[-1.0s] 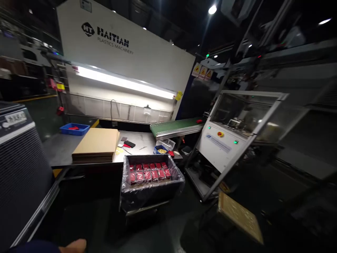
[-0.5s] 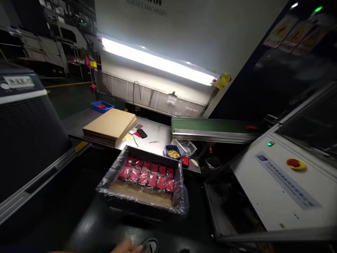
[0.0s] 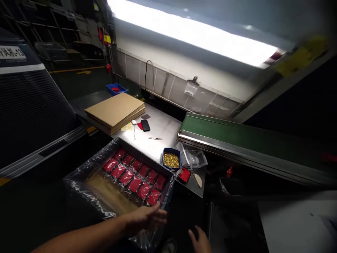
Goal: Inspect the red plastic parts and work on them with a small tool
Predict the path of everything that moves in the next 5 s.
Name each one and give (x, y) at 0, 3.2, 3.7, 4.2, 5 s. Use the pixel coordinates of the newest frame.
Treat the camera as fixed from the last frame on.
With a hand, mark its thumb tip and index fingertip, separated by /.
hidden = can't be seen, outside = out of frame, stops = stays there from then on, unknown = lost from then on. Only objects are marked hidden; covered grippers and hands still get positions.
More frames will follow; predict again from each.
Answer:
red and black plastic housing: (184, 175) (207, 186) stops
left hand: (160, 205)/(168, 219) (213, 172)/(208, 168) (206, 169)/(207, 167) (202, 172)/(213, 173) (231, 200)/(212, 165)

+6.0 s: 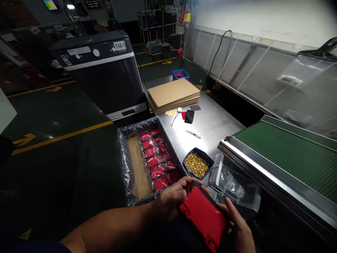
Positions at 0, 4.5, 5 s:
red and black plastic housing: (204, 216) (188, 243) (190, 242)
left hand: (188, 193)/(202, 184) (187, 187)/(202, 205) (184, 186)/(201, 205)

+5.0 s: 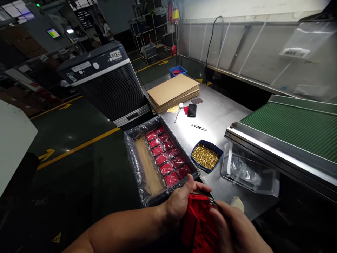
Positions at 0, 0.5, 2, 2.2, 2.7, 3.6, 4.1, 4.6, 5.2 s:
red and black plastic housing: (200, 223) (213, 222) (232, 226) (237, 227) (227, 217) (198, 216) (242, 237) (312, 228) outside
cream half-round pad: (238, 204) (238, 204) (238, 204) (238, 204) (237, 206) (236, 208) (236, 211) stops
small metal clipper: hidden (244, 210) (262, 212) (268, 207) (256, 202) (233, 187) (233, 187) hidden hidden
left hand: (188, 171)/(209, 190) (196, 184)/(199, 183) (234, 250)/(219, 211) (241, 249)/(220, 219) (231, 249)/(230, 202) (202, 203)/(203, 196) outside/(244, 212) (326, 221)/(287, 199) outside/(328, 201)

